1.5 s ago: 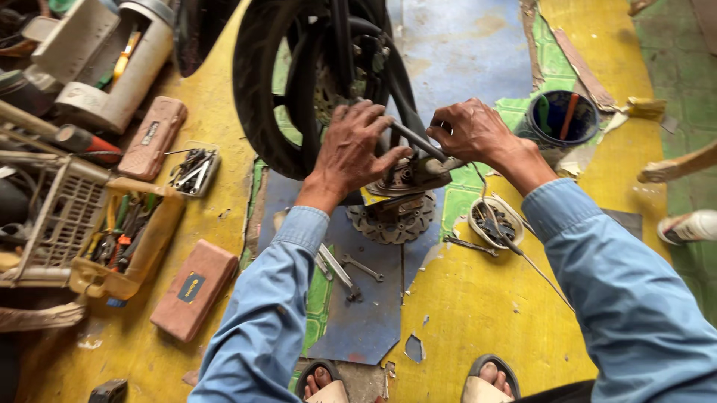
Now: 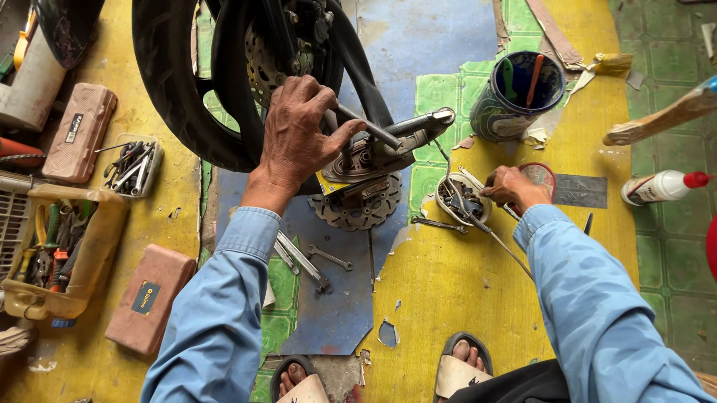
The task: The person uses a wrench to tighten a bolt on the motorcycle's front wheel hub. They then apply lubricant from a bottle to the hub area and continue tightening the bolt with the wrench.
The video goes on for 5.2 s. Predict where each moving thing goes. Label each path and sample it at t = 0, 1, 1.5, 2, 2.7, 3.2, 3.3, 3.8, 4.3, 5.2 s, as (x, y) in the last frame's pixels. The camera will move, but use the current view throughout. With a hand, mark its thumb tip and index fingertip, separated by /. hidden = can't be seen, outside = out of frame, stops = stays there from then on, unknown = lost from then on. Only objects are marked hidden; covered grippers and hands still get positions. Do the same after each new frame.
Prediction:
dark metal T-handle wrench: (358, 121) (360, 112) (358, 97) (336, 84) (332, 79) (342, 83) (340, 85) (332, 96) stops
left hand: (362, 128)/(329, 113) (354, 120)/(329, 100) (342, 116)/(332, 77) (321, 106)/(318, 60) (323, 94)/(316, 60) (328, 100)/(325, 57) (331, 122)/(324, 68) (325, 108)/(325, 84) (327, 106)/(327, 80) (325, 112)/(325, 80)
right hand: (472, 191)/(481, 192) (455, 115)/(470, 124) (366, 83)/(376, 76) (342, 63)/(353, 73) (327, 55)/(345, 86) (342, 61)/(360, 86) (346, 65)/(360, 85) (335, 83)/(348, 94) (334, 80)/(348, 89) (336, 77)/(351, 88)

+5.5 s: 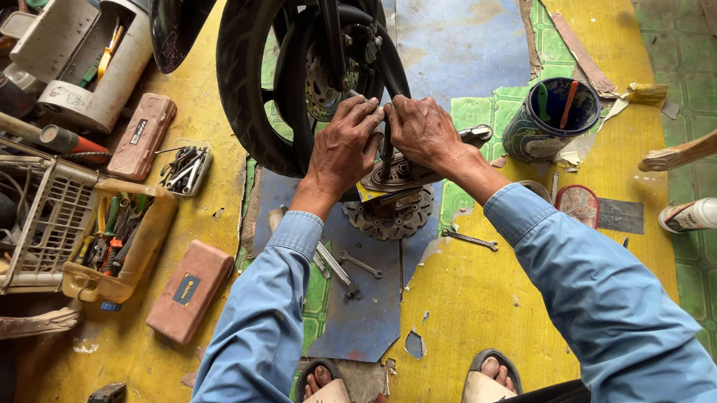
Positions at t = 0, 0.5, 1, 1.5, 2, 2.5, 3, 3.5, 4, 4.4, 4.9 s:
left hand: (378, 136)/(381, 109) (379, 137)/(382, 110) (380, 137)/(382, 110) (377, 138)/(381, 109) (379, 138)/(382, 109) (380, 138)/(384, 110) (378, 137)/(382, 109) (379, 137)/(383, 107) (396, 117)/(384, 112) (390, 125)/(385, 109) (391, 127)/(384, 112)

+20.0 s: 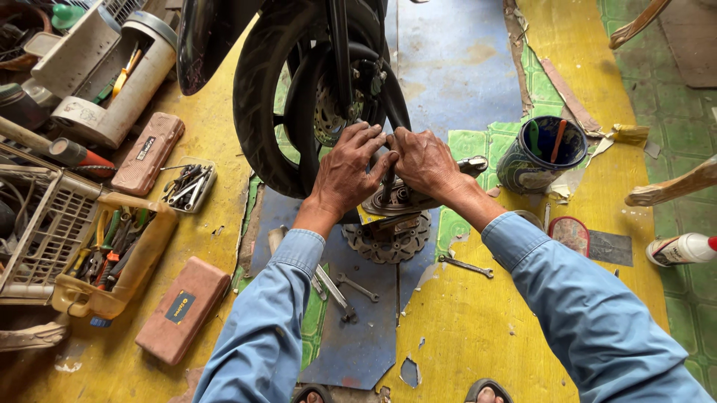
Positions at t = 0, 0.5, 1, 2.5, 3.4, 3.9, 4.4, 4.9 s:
right hand: (393, 148)/(401, 147) (393, 150)/(403, 150) (392, 147)/(402, 146) (394, 152)/(403, 150) (395, 149)/(405, 148) (393, 148)/(404, 147) (394, 139)/(406, 151) (388, 123)/(393, 133)

